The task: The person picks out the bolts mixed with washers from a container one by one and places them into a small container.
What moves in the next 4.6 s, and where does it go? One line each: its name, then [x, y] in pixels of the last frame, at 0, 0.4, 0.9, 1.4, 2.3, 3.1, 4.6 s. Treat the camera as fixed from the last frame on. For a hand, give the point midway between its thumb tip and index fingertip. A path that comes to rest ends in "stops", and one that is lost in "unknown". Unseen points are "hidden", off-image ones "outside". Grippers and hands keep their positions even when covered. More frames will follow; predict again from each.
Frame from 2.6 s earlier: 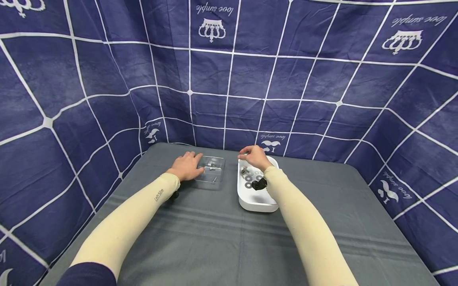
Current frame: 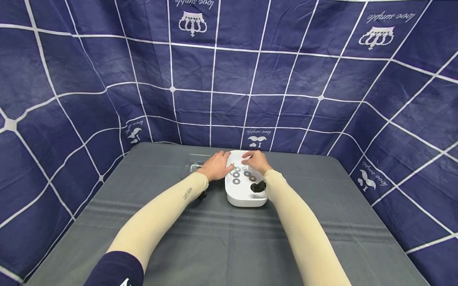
right hand: [240, 161] [238, 162] [239, 162] [236, 167] [234, 169] [235, 169] [240, 164]

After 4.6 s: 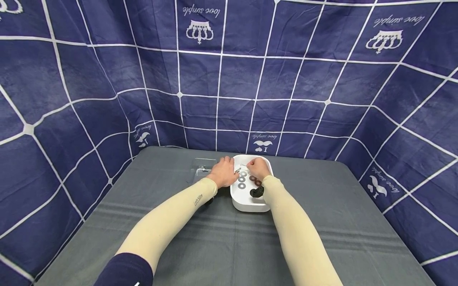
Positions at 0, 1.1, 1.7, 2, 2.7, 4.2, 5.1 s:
small silver bolt: [243, 166] [244, 155] [238, 152] [234, 152] [223, 150] [207, 158] [205, 166]
left hand: [231, 167] [232, 166] [220, 160] [213, 159] [197, 160] [191, 166] [191, 166]
right hand: [246, 168] [246, 159] [240, 155] [236, 154] [225, 153] [208, 159] [205, 166]

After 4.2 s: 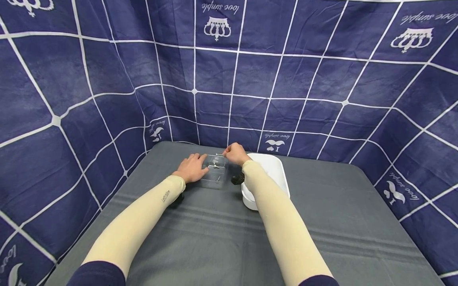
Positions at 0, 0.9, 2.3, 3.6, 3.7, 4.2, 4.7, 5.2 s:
small silver bolt: [220, 155] [217, 163] [216, 176] hidden hidden hidden hidden hidden
left hand: [204, 163] [204, 162] [204, 162] [227, 158] [229, 159] [238, 159] [245, 161] [246, 165]
right hand: [220, 156] [218, 163] [224, 160] [245, 159] [246, 160] [251, 161] [254, 163] [256, 165]

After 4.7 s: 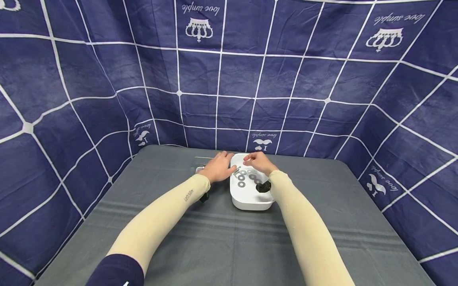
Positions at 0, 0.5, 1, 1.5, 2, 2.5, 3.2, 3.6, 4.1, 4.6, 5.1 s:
right hand: [241, 162] [243, 165] [242, 166] [239, 169] [238, 171] stops

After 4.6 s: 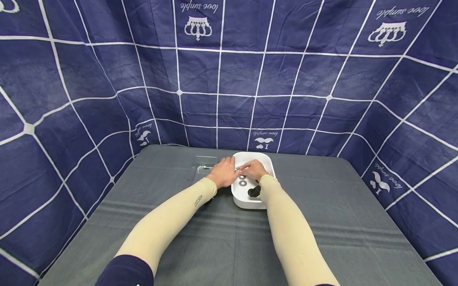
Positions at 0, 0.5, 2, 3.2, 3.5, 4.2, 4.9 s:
small silver bolt: [238, 169] [239, 169] [242, 158] [225, 153] [221, 153] [213, 154] [208, 155]
left hand: [233, 166] [233, 166] [231, 164] [207, 160] [202, 160] [192, 162] [191, 164]
right hand: [238, 173] [238, 172] [241, 159] [224, 155] [220, 154] [212, 155] [206, 155]

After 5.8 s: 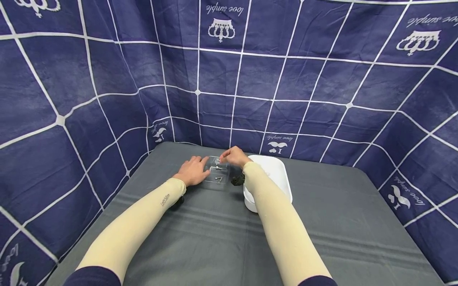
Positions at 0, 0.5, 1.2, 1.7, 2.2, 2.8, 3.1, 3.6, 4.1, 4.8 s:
small silver bolt: [219, 160] [217, 163] [221, 179] [221, 179] [221, 179] hidden hidden hidden hidden hidden
right hand: [217, 162] [215, 163] [217, 162] [225, 161] [237, 161] [248, 163] [251, 163] [256, 166] stops

